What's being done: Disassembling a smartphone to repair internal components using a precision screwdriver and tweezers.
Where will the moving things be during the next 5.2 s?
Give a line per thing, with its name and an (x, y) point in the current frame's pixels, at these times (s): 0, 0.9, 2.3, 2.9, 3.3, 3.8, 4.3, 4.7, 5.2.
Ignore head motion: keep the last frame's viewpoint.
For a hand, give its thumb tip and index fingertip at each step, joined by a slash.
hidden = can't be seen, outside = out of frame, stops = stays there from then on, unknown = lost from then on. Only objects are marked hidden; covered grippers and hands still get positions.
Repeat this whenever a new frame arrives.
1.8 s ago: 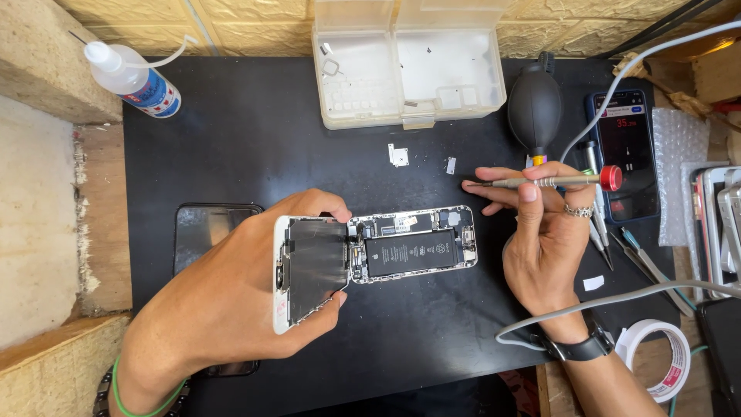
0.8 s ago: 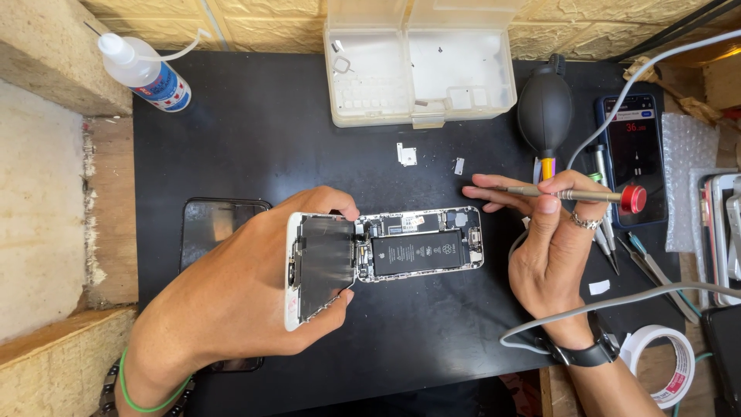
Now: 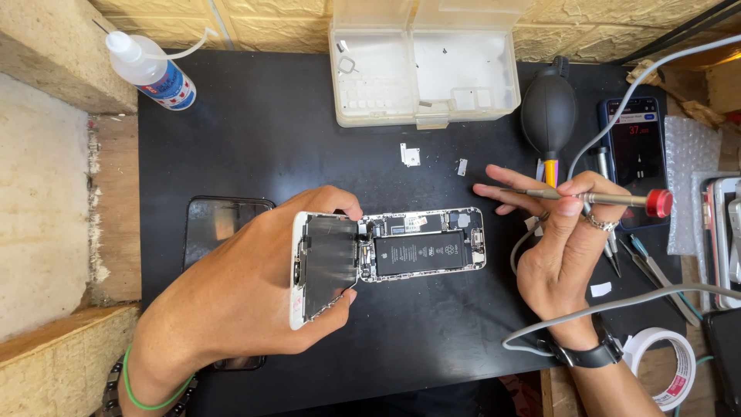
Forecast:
white phone display assembly: (325, 266) (286, 300) (286, 285) (287, 282) (286, 285) (277, 289) (303, 286) (313, 270) (313, 270)
red-capped precision screwdriver: (588, 198) (610, 204) (600, 206) (599, 206) (593, 208) (591, 208) (590, 210) (537, 217) (457, 204)
left hand: (345, 293)/(351, 240) (306, 311)/(297, 220) (282, 300)/(260, 226) (286, 299)/(261, 225) (286, 299)/(262, 226) (284, 297)/(261, 223) (318, 312)/(308, 221) (307, 289)/(306, 227) (305, 291)/(295, 227)
right hand: (573, 192)/(561, 205) (602, 197)/(591, 208) (587, 201)/(582, 198) (583, 207)/(578, 199) (575, 208)/(571, 200) (576, 206)/(570, 199) (570, 207)/(564, 199) (512, 221)/(521, 218) (437, 216)/(437, 213)

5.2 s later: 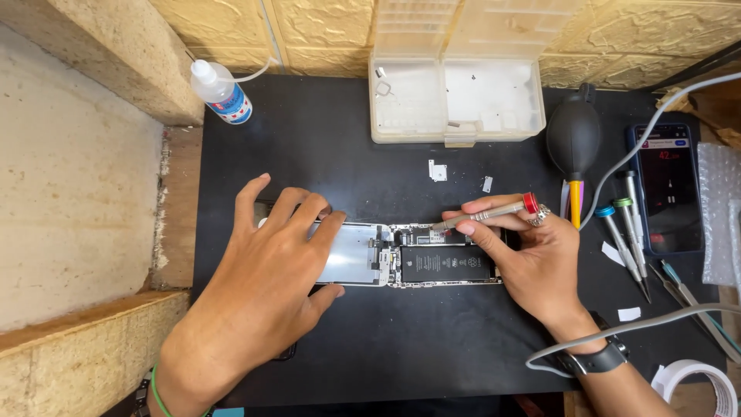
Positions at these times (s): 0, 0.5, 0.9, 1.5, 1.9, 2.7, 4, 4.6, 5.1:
red-capped precision screwdriver: (482, 215) (485, 214) (490, 212) (514, 184) (574, 175) (519, 187) (374, 176) (356, 167) (364, 174)
left hand: (335, 289)/(331, 229) (359, 279)/(347, 226) (379, 264)/(364, 234) (356, 291)/(362, 229) (350, 287)/(360, 229) (354, 279)/(360, 232) (373, 192)/(387, 178) (356, 177)/(382, 169) (371, 193)/(390, 179)
right hand: (462, 226)/(462, 223) (465, 223)/(470, 222) (470, 221)/(480, 212) (502, 187)/(489, 181) (564, 179)/(552, 157) (497, 198)/(565, 154) (428, 219)/(431, 198) (405, 238)/(404, 227) (402, 242)/(402, 229)

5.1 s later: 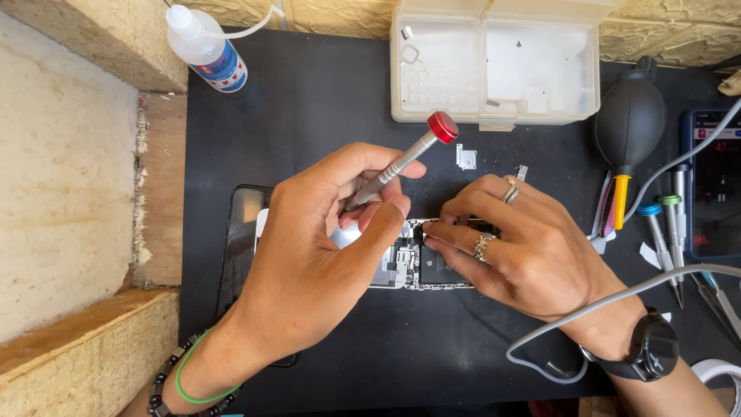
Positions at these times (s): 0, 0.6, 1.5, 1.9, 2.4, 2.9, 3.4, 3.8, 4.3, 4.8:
red-capped precision screwdriver: (394, 169) (393, 173) (394, 175) (392, 174) (393, 175) (393, 173) (393, 173) (392, 174) (512, 225) (573, 212)
left hand: (403, 195)/(425, 176) (403, 195)/(426, 179) (403, 195)/(425, 179) (403, 195)/(424, 179) (401, 194)/(426, 179) (402, 193)/(427, 178) (401, 191)/(425, 179) (399, 193)/(424, 184) (517, 265)/(514, 232) (370, 295)/(392, 190)
right hand: (428, 245)/(428, 230) (428, 247)/(430, 235) (433, 249)/(427, 228) (437, 243)/(429, 230) (436, 239)/(425, 226) (432, 238)/(422, 227) (432, 235)/(423, 227) (442, 238)/(428, 221) (505, 238)/(507, 195) (599, 203)/(575, 195)

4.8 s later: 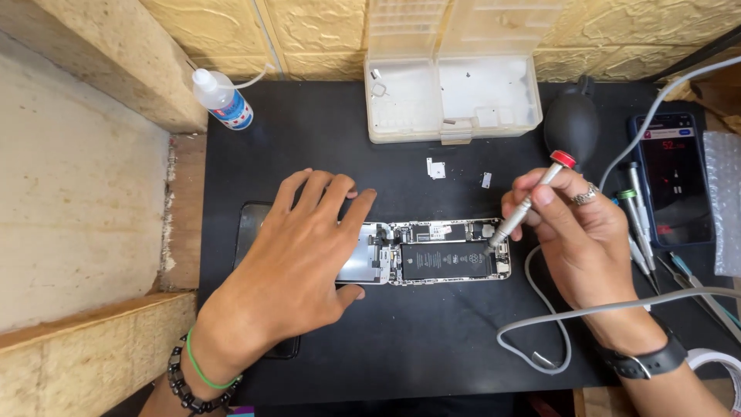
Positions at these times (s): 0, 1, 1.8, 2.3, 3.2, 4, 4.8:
red-capped precision screwdriver: (527, 205) (508, 227) (458, 281) (442, 292) (447, 309) stops
left hand: (359, 292)/(369, 196) (370, 226)/(376, 260) (368, 240)/(369, 232) (391, 307)/(390, 221) (418, 336)/(406, 206) (422, 343)/(392, 211) (422, 335)/(388, 210)
right hand: (540, 192)/(522, 188) (505, 218)/(515, 205) (432, 300)/(441, 278) (423, 312)/(429, 290) (412, 237)/(410, 224) (408, 222)/(409, 221) (415, 226)/(406, 228)

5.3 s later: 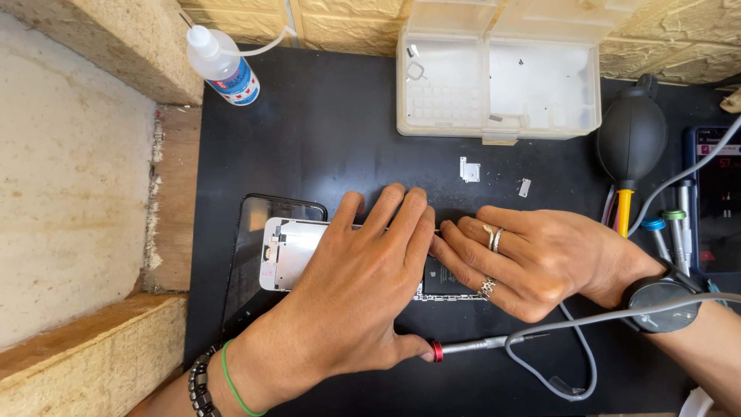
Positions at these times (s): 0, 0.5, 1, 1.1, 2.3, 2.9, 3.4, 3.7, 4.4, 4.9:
right hand: (471, 262)/(435, 243) (468, 270)/(438, 247) (465, 271)/(435, 251) (463, 277)/(434, 252) (433, 269)/(433, 242) (436, 256)/(428, 238) (433, 252)/(428, 240) (435, 250)/(434, 238) stops

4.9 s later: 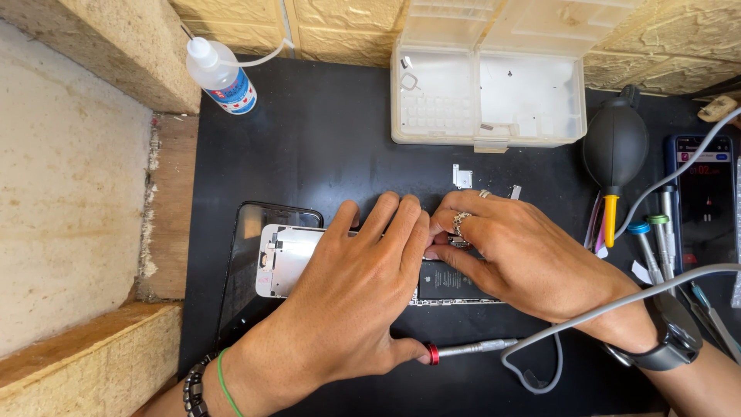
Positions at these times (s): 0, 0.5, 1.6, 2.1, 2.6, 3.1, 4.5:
white phone display assembly: (295, 257) (295, 257) (295, 257) (295, 257) (331, 266) (367, 268) (415, 158)
left hand: (436, 355)/(404, 238) (437, 355)/(405, 238) (436, 352)/(403, 236) (419, 331)/(401, 226) (385, 304)/(373, 246) (390, 290)/(379, 228) (418, 198)/(379, 146)
right hand: (434, 253)/(434, 242) (433, 257)/(429, 242) (428, 250)/(427, 239) (435, 251)/(425, 241) (479, 276)/(475, 243) (506, 395)/(499, 341) (515, 384)/(509, 370)

